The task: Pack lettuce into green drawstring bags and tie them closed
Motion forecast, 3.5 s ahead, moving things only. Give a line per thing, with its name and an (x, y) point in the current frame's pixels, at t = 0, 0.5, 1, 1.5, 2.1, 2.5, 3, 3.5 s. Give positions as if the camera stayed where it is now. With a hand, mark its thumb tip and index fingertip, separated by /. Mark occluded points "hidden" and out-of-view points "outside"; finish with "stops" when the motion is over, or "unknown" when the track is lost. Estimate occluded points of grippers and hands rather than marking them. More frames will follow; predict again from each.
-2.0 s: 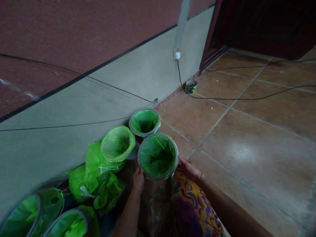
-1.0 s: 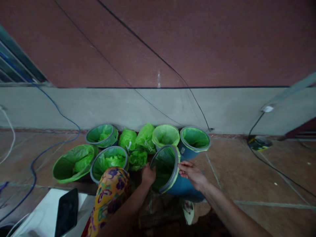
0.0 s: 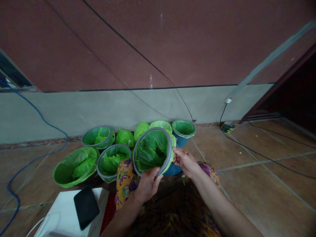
blue bin with green liner and grey rim: (156, 155) (162, 164) (167, 170) (168, 175) (171, 181) stops
left hand: (161, 175)/(163, 174) (178, 185)/(178, 174) (195, 182)/(191, 169) (191, 203)/(193, 185) (187, 215)/(191, 196) (197, 214)/(191, 191) (159, 150)/(158, 155) (144, 163)/(145, 167)
right hand: (172, 147)/(174, 155) (185, 178)/(181, 186) (200, 187)/(195, 184) (198, 165)/(194, 166) (177, 151)/(176, 148) (168, 149)/(167, 147) (168, 148)/(168, 146) (181, 153)/(178, 150)

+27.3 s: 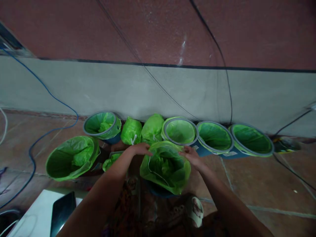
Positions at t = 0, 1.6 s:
left hand: (150, 156)/(149, 154) (158, 159)/(153, 153)
right hand: (181, 153)/(180, 148) (176, 159)/(175, 160)

